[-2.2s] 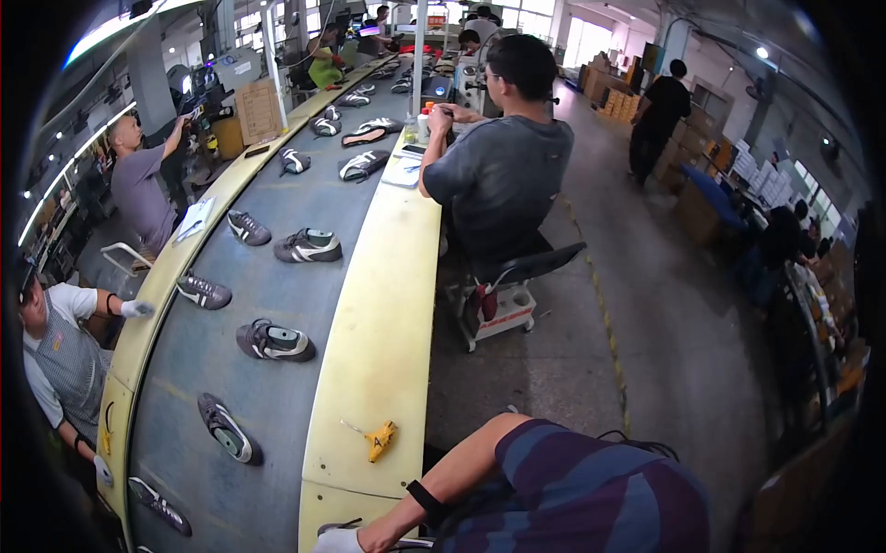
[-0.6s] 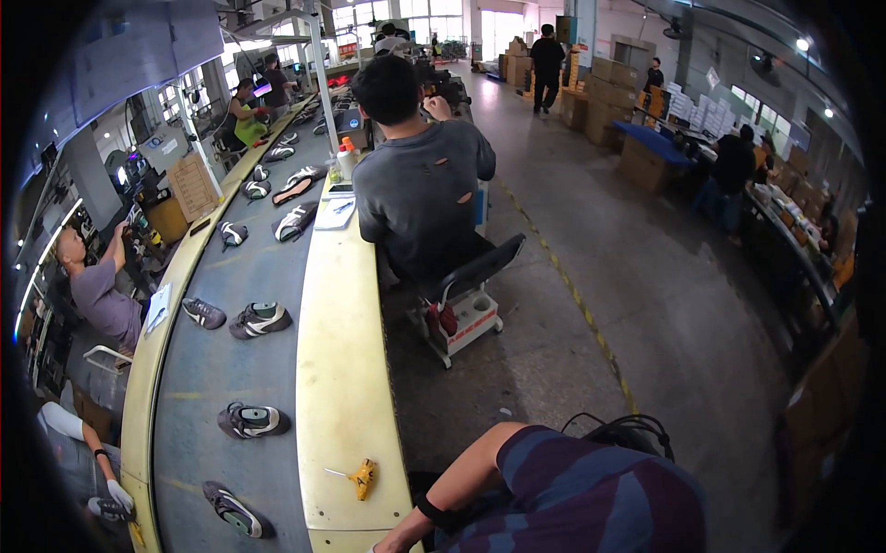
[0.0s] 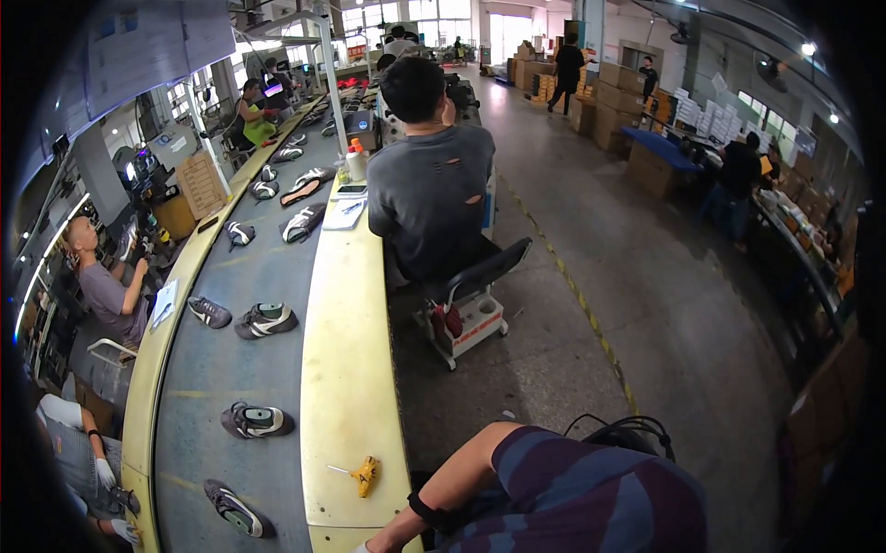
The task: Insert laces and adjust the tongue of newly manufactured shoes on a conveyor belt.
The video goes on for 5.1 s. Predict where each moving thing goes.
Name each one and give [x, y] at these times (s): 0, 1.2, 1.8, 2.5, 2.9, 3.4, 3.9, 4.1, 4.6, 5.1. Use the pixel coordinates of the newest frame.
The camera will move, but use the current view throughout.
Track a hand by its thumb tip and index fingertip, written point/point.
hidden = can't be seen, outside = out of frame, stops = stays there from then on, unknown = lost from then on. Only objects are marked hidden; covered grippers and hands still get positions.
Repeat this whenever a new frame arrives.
gray sneaker with white stripes: [238, 509] [238, 509] [238, 509] [238, 509] [238, 509] [238, 509] [238, 509] [255, 514] outside [409, 541]
right hand: outside outside outside outside outside [400, 545]/[406, 543] outside/[312, 552] outside/[255, 534] outside [435, 550]/[404, 546]

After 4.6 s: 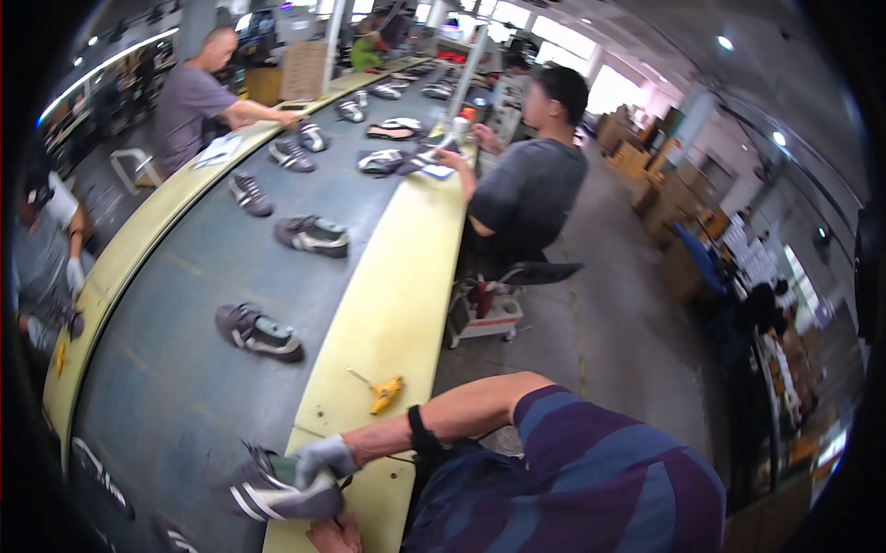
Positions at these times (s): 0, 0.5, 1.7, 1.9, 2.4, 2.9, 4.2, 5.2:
gray sneaker with white stripes: [281, 491] [408, 478] [369, 489] [360, 492] [377, 506] [358, 514] [357, 515] [351, 508]
yellow-handled lace hook: [383, 393] [383, 393] [383, 393] [383, 393] [383, 393] [383, 393] [386, 453] [402, 460]
left hand: [342, 519]/[325, 506] [320, 493]/[318, 496] [366, 450]/[357, 433] [330, 507]/[313, 494] [373, 533]/[361, 521] [390, 530]/[367, 523] [434, 501]/[444, 516] [440, 496]/[447, 515]
right hand: [302, 487]/[283, 486] [423, 494]/[389, 481] [363, 500]/[365, 499] [410, 518]/[393, 488] [436, 514]/[394, 485] [387, 498]/[377, 492] [387, 454]/[377, 461] [423, 476]/[413, 472]

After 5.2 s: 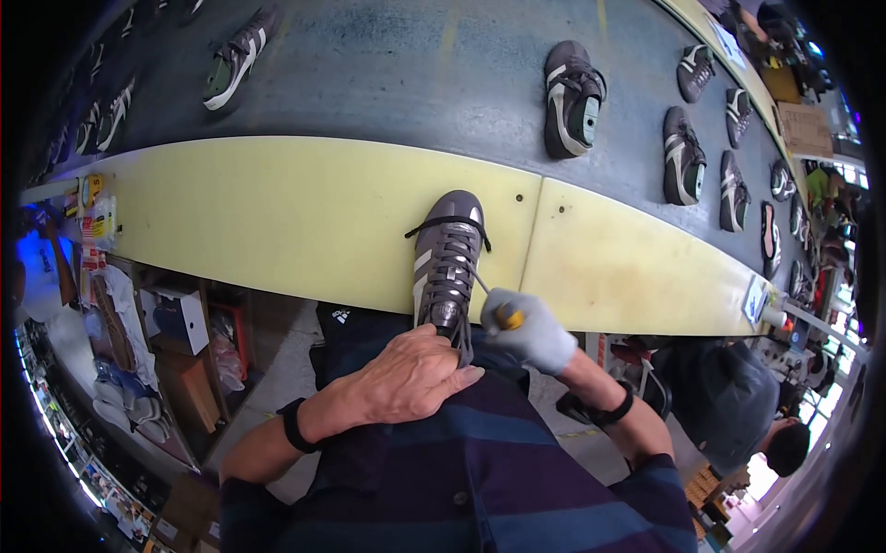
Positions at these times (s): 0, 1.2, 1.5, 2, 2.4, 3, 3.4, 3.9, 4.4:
gray sneaker with white stripes: [448, 267] [460, 267] [458, 267] [459, 271] [464, 270] [473, 271] [472, 274] [472, 277] [479, 279]
yellow-handled lace hook: [508, 317] [551, 338] [482, 345] [532, 352] [533, 353] [572, 352] [497, 363] [557, 373] [534, 381]
left hand: [475, 377]/[442, 381] [484, 385]/[448, 387] [482, 386]/[447, 388] [483, 392]/[447, 392] [486, 398]/[446, 395] [485, 393]/[454, 393] [486, 399]/[467, 392] [481, 402]/[456, 398] [492, 408]/[472, 396]
right hand: [487, 343]/[493, 331] [529, 368]/[536, 355] [495, 346]/[485, 334] [505, 375]/[508, 367] [514, 367]/[516, 356] [542, 388]/[549, 373] [505, 360]/[500, 351] [538, 396]/[539, 384] [516, 387]/[514, 376]

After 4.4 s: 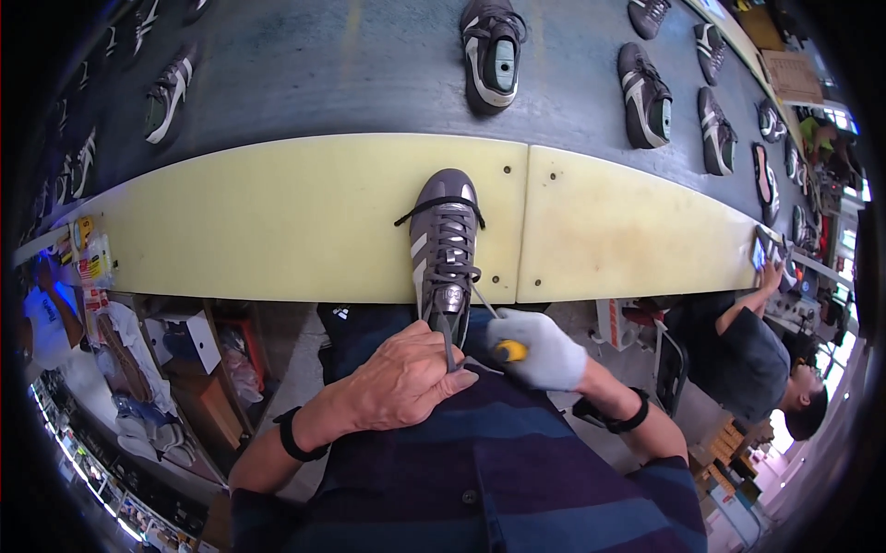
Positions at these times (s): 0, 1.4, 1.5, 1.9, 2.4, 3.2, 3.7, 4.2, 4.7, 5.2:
gray sneaker with white stripes: [444, 252] [481, 275] [497, 277] [505, 274] [437, 263] [463, 221] [465, 210] [445, 268] [461, 258] [466, 251]
yellow-handled lace hook: [508, 350] [551, 380] [542, 334] [609, 240] stops
left hand: [470, 383]/[451, 372] [499, 460]/[457, 451] [524, 451]/[487, 438] [502, 226]/[502, 290] [511, 237]/[472, 302] [499, 241]/[489, 250] [480, 251]/[468, 252] [388, 241]/[389, 283] [439, 291]/[416, 305] [466, 287]/[446, 282]
right hand: [501, 359]/[497, 348] [552, 388]/[544, 386] [541, 347]/[536, 339] [504, 291]/[495, 240] [483, 269]/[470, 258] [489, 235]/[476, 230] [512, 229]/[501, 214] [482, 260]/[482, 253] [511, 285]/[507, 281] [501, 270]/[472, 275]

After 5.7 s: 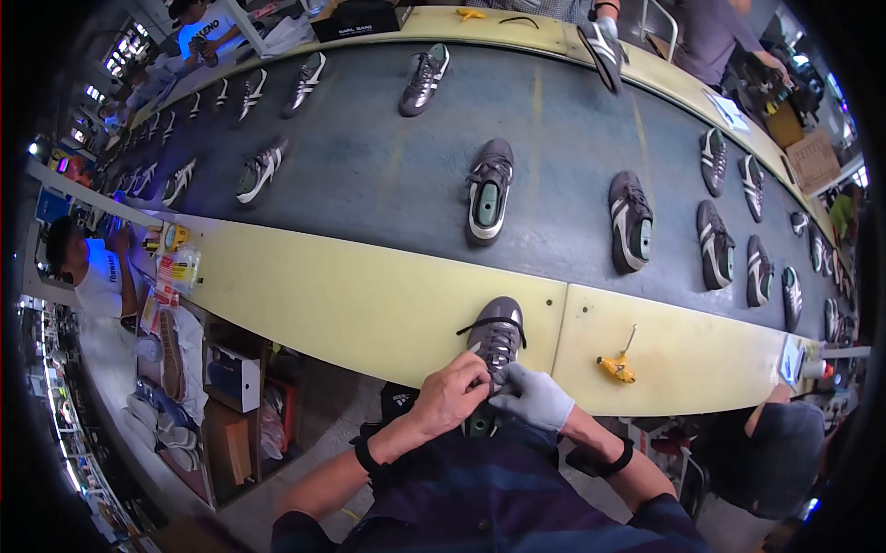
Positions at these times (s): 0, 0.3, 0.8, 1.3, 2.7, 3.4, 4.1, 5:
gray sneaker with white stripes: [493, 357] [494, 370] [482, 368] [368, 237] [417, 174] stops
gray sneaker with white stripes: [487, 191] [487, 191] [487, 191] [487, 191] [541, 397] [527, 388] [538, 376] [556, 373]
left hand: [488, 388]/[481, 383] [460, 391]/[454, 387] [457, 420]/[448, 371] [348, 265]/[358, 247] [513, 351]/[513, 334] [484, 396]/[487, 384] [501, 408]/[489, 416] [470, 386]/[462, 415]
right hand: [490, 396]/[500, 385] [521, 385]/[521, 390] [526, 389]/[521, 387] [525, 324]/[523, 324] [532, 456]/[566, 416] [536, 436]/[545, 410] [537, 420]/[543, 416] [523, 431]/[537, 433]

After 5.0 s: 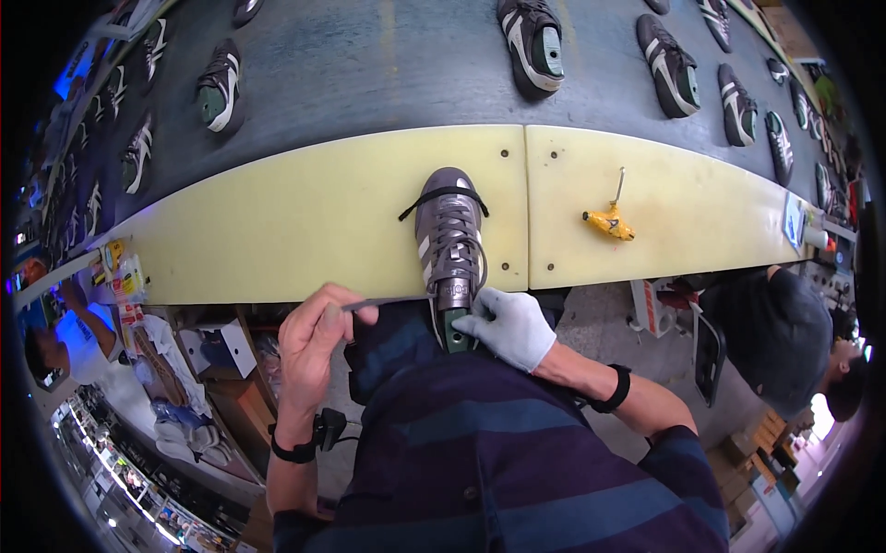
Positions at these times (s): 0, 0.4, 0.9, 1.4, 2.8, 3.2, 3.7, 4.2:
gray sneaker with white stripes: [451, 256] [444, 256] [452, 253] [470, 239] [448, 236] stops
yellow-handled lace hook: [609, 223] [609, 223] [609, 223] [609, 223] [528, 271] [521, 297] [552, 287] [524, 268]
left hand: [330, 306]/[349, 336] [330, 287]/[345, 334] [346, 351]/[356, 392] [449, 330]/[461, 291] [488, 352]/[465, 354] stops
right hand: [458, 323]/[480, 321] [548, 369]/[562, 371] [517, 310]/[530, 311] [460, 293]/[461, 311] [499, 298]/[507, 287] [511, 300]/[509, 288] [523, 316]/[533, 299] [500, 320]/[507, 303]

